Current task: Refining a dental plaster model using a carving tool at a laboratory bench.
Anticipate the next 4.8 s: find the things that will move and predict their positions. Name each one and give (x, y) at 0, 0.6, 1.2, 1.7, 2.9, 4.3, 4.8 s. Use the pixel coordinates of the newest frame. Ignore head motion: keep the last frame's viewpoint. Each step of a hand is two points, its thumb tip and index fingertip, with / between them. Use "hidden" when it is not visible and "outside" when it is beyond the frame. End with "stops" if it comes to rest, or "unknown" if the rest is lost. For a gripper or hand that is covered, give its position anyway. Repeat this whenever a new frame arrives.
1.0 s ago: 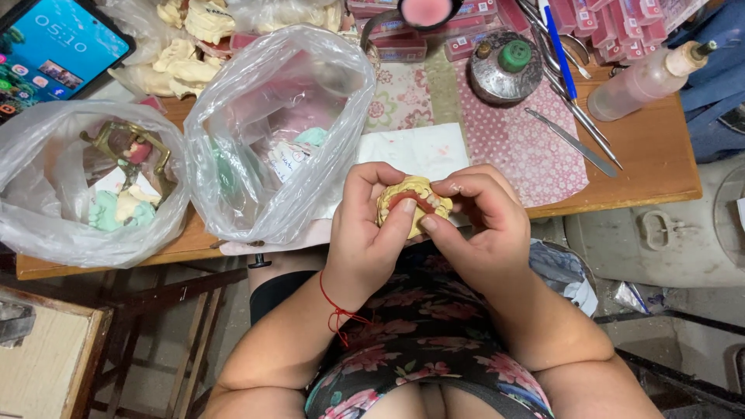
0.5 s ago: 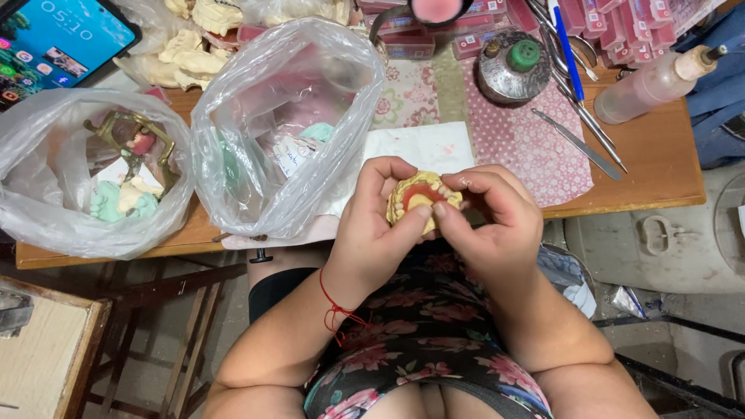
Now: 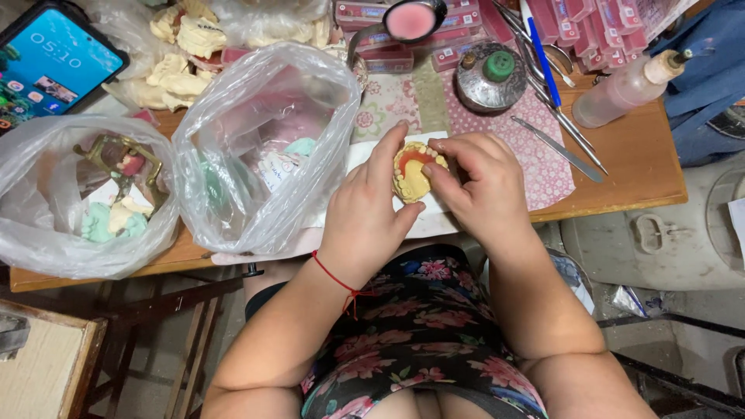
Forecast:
yellow dental plaster model: (417, 172) (422, 180) (422, 182) (425, 182) (421, 187) (418, 188) (406, 175)
red wax partial denture: (417, 159) (421, 169) (421, 166) (423, 167) (424, 180) (447, 171) (504, 155)
left hand: (415, 209)/(399, 123) (418, 212)/(402, 134) (418, 209)/(406, 149) (420, 213)/(410, 153) (420, 213)/(415, 147) (436, 220)/(411, 151) (397, 200)/(400, 132)
right hand: (429, 162)/(433, 145) (425, 166)/(437, 155) (430, 167)/(439, 155) (431, 169)/(443, 157) (426, 174)/(433, 163) (445, 172)/(457, 159) (539, 152)/(542, 158)

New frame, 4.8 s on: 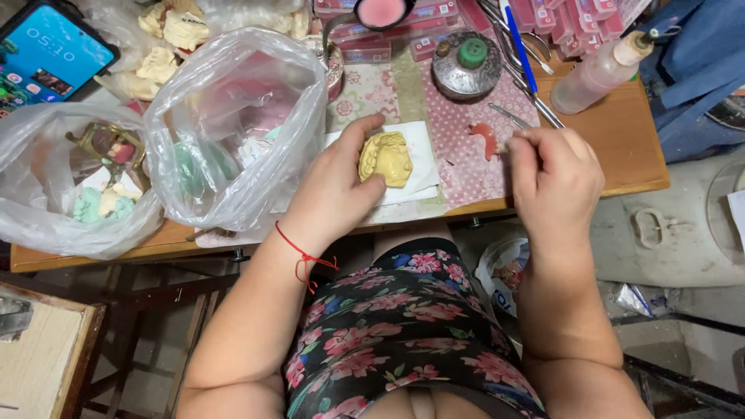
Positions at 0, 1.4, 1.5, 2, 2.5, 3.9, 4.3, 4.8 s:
left hand: (377, 185)/(379, 118) (322, 259)/(319, 271) (275, 274)/(282, 275) (155, 203)/(159, 183) (178, 149)/(146, 83) (372, 338)/(345, 360) (376, 330)/(379, 319) (387, 336)/(395, 324)
right hand: (517, 137)/(520, 143) (545, 243)/(567, 264) (542, 241)/(570, 264) (334, 175)/(300, 113) (401, 229)/(407, 227) (525, 350)/(517, 336) (499, 289)/(521, 290) (475, 315)/(478, 312)

